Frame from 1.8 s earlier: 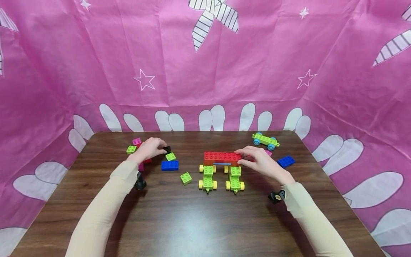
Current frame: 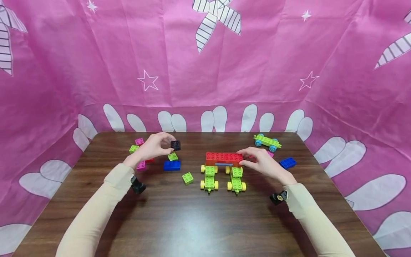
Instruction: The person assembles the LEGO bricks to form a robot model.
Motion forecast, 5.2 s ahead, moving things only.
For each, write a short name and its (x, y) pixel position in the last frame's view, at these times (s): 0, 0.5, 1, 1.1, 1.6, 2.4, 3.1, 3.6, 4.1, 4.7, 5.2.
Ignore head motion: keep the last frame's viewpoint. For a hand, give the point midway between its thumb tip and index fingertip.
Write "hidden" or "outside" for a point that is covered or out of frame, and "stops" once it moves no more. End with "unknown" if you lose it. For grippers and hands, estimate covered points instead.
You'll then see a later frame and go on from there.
black square brick: (175, 145) (184, 150) (194, 151) (196, 151) (202, 151) (205, 151) stops
left hand: (177, 147) (185, 151) (195, 152) (197, 152) (204, 152) (207, 153) (208, 154) stops

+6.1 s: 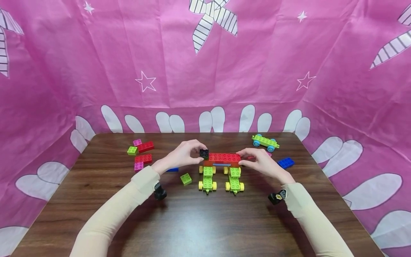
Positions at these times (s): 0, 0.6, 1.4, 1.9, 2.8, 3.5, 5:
red and green wheeled LEGO assembly: (222, 163) (222, 164) (221, 163) (219, 161) (218, 156) stops
black square brick: (204, 153) (204, 154) (204, 153) (202, 151) (201, 147) stops
left hand: (208, 156) (210, 156) (209, 155) (207, 152) (205, 148) stops
right hand: (242, 161) (243, 160) (242, 160) (240, 158) (238, 152) (249, 163) (250, 171)

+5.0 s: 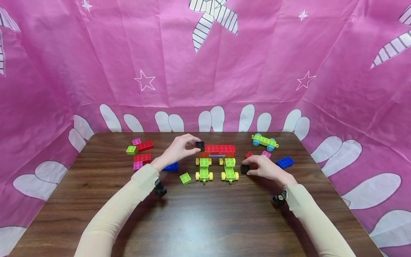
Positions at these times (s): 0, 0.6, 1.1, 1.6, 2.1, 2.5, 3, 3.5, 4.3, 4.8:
black square brick: (245, 169) (247, 170) (247, 164) (246, 157) (243, 149) (240, 147) (238, 146) stops
right hand: (249, 170) (251, 171) (252, 166) (252, 158) (248, 150) (245, 148) (242, 147) stops

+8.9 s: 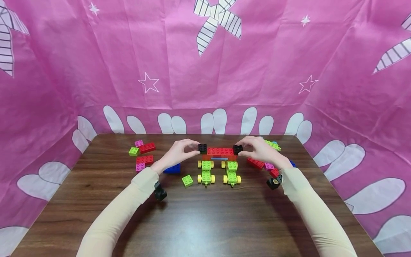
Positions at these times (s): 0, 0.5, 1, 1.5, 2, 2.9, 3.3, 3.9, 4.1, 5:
lime green square brick: (187, 181) (187, 181) (187, 181) (187, 181) (187, 181) (187, 181) (187, 181) (186, 179) (186, 176) (191, 155)
left hand: (203, 150) (203, 150) (203, 150) (197, 159) (191, 177) (190, 184) (190, 184) (188, 181) (188, 178) (192, 156)

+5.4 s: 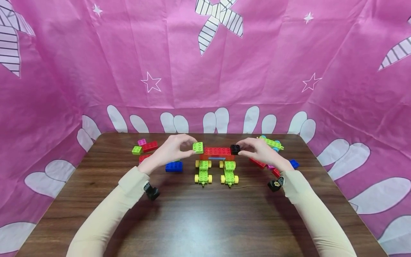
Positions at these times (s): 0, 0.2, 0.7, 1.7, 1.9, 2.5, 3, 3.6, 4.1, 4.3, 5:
lime green square brick: (198, 148) (200, 146) (206, 143) (210, 146) stops
left hand: (199, 149) (202, 147) (208, 144) (212, 147) stops

